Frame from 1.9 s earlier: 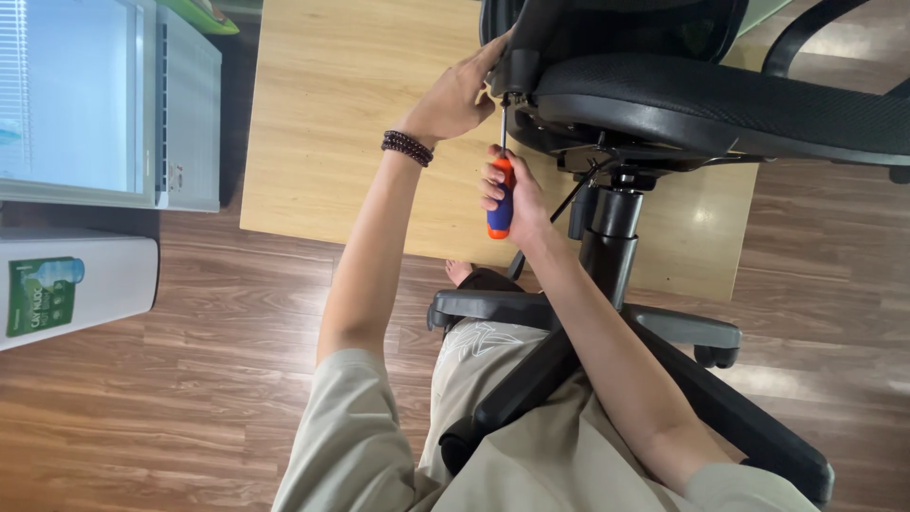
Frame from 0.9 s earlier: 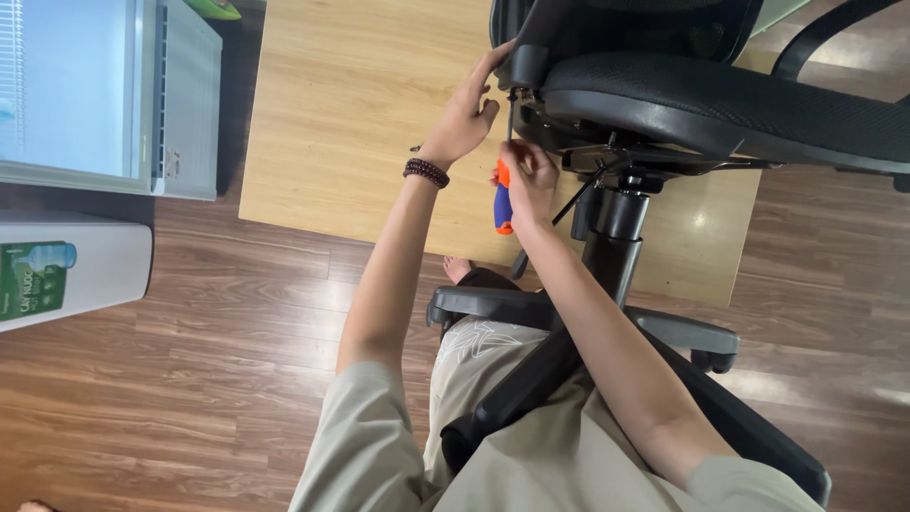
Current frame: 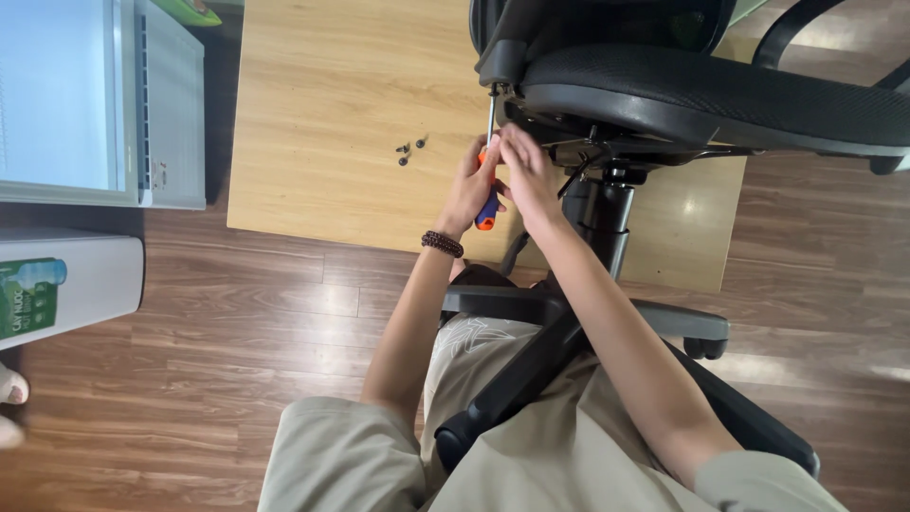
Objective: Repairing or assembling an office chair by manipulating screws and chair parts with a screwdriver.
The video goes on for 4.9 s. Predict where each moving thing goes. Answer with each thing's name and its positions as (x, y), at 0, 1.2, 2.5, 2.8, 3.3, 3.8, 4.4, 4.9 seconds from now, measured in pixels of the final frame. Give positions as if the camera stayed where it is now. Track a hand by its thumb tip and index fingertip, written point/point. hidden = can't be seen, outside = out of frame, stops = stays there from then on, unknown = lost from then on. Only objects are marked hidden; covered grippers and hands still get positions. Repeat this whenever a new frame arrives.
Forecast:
orange and blue screwdriver: (488, 171) (485, 173) (396, 204) (404, 205) (376, 173) stops
black office chair: (637, 125) (637, 125) (637, 125) (637, 125) (637, 125) (637, 125) (627, 105) (630, 90)
small dark screw: (493, 90) (493, 90) (452, 152) (428, 163) (408, 159) stops
left hand: (495, 141)/(501, 134) (497, 132)/(504, 134) (401, 178)/(408, 183) (408, 178)/(413, 185) (381, 175)/(361, 156) (379, 157)/(346, 143) (518, 151)/(497, 122) (585, 241)/(549, 165)
right hand: (508, 138)/(508, 128) (581, 175)/(562, 175) (449, 163)/(455, 157) (431, 161)/(439, 156) (398, 188)/(414, 195) (613, 274)/(613, 251) (721, 135)/(745, 51) (752, 89)/outside

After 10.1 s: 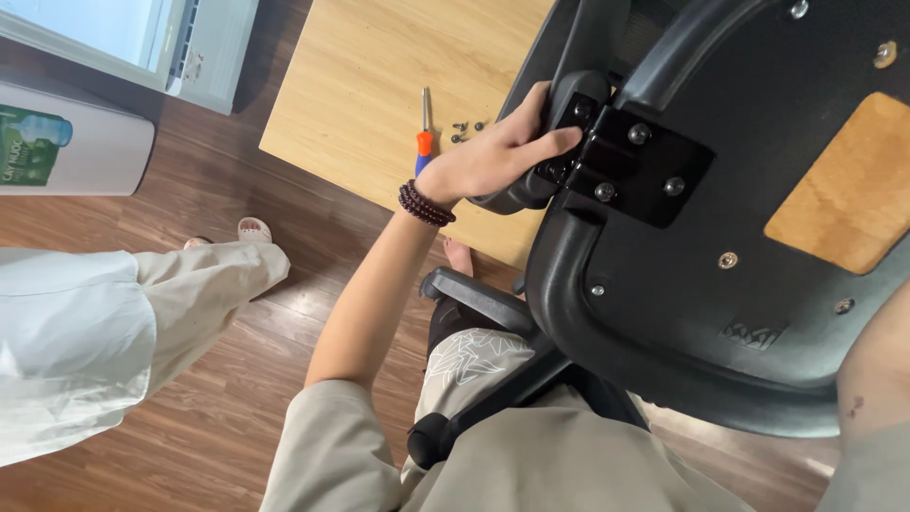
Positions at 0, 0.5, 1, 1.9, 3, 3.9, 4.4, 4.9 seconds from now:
left hand: (574, 138)/(566, 101) (566, 131)/(567, 89) (556, 134)/(553, 92) (561, 129)/(553, 118) (556, 141)/(577, 119) (555, 134)/(579, 117) (555, 127)/(575, 117) (555, 121)/(573, 118)

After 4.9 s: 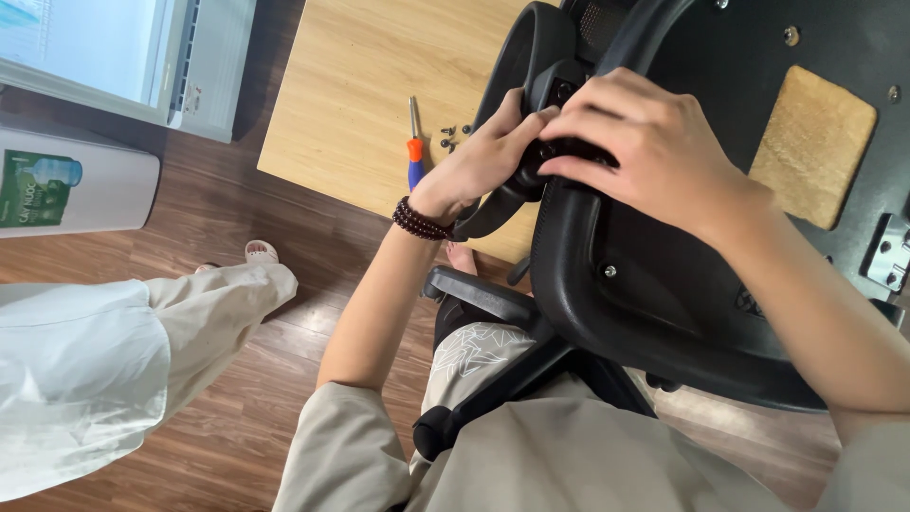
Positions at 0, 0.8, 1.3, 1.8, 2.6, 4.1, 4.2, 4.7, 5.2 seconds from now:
orange and blue screwdriver: (415, 149) (415, 149) (394, 123) (631, 153) (730, 99) (706, 89) (701, 69) hidden hidden
black office chair: (739, 206) (742, 204) (728, 198) (730, 187) (735, 190) (726, 198) (727, 202) (737, 200) (750, 195)
left hand: (542, 120)/(560, 115) (446, 106)/(444, 106) (419, 152)/(405, 153) (504, 163)/(498, 113) (517, 104)/(517, 93) (528, 107)/(521, 97) (528, 106)/(519, 94) (530, 110)/(524, 98) (530, 119)/(527, 109)
right hand: (545, 165)/(563, 137) (540, 170)/(550, 146) (544, 150)/(544, 110) (561, 150)/(560, 130) (612, 99)/(630, 73) (653, 86)/outside (650, 99)/outside (617, 101)/(656, 23) (636, 113)/(671, 6)

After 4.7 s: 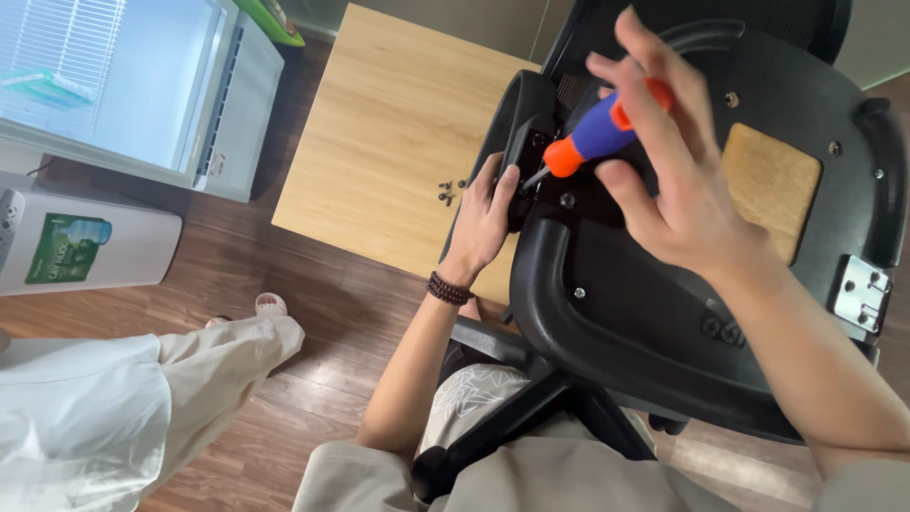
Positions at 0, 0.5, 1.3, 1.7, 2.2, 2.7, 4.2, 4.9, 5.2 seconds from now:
orange and blue screwdriver: (594, 134) (670, 111) (831, 140) (884, 130) (821, 136) (852, 117) (805, 158) (848, 136) (816, 145)
black office chair: (697, 242) (707, 238) (731, 255) (731, 257) (727, 254) (727, 245) (716, 245) stops
left hand: (514, 166)/(510, 156) (515, 174)/(513, 165) (510, 181)/(517, 173) (512, 185)/(516, 173) (509, 183)/(517, 175) (482, 178)/(506, 167) (502, 182)/(503, 170) stops
right hand: (580, 159)/(602, 101) (594, 168)/(610, 90) (554, 206)/(578, 133) (565, 198)/(600, 129) (556, 205)/(581, 133) (580, 182)/(593, 141) (579, 192)/(568, 128) (567, 179)/(580, 127) (566, 206)/(567, 130)

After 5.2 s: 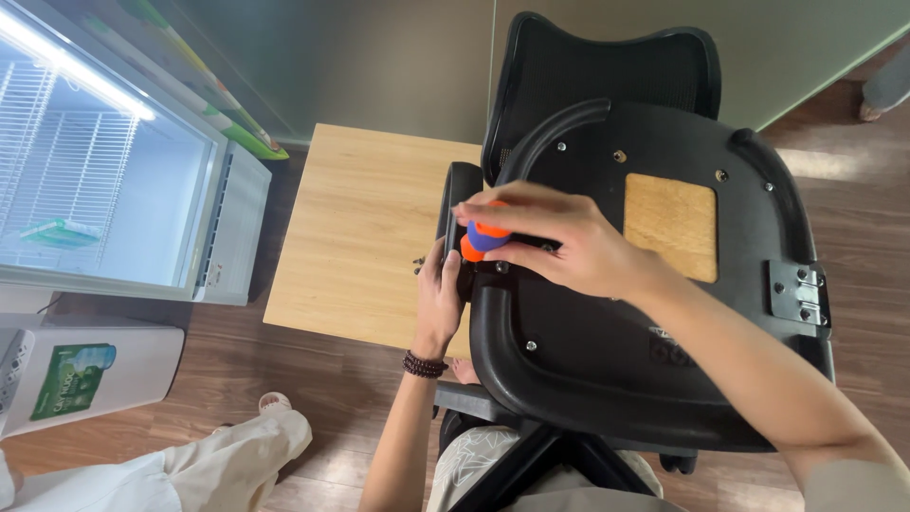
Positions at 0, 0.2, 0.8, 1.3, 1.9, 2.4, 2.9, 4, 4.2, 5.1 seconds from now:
orange and blue screwdriver: (483, 236) (491, 221) (496, 228) (491, 221) (486, 232) (487, 219) (487, 221) (493, 216) (479, 233) (470, 218)
right hand: (490, 264)/(465, 206) (486, 245)/(483, 180) (483, 256)/(475, 165) (480, 247)/(469, 170) (476, 257)/(458, 173) (472, 239)/(461, 167) (473, 239)/(462, 155) (489, 242)/(479, 175) (490, 265)/(452, 203) (471, 239)/(461, 181)

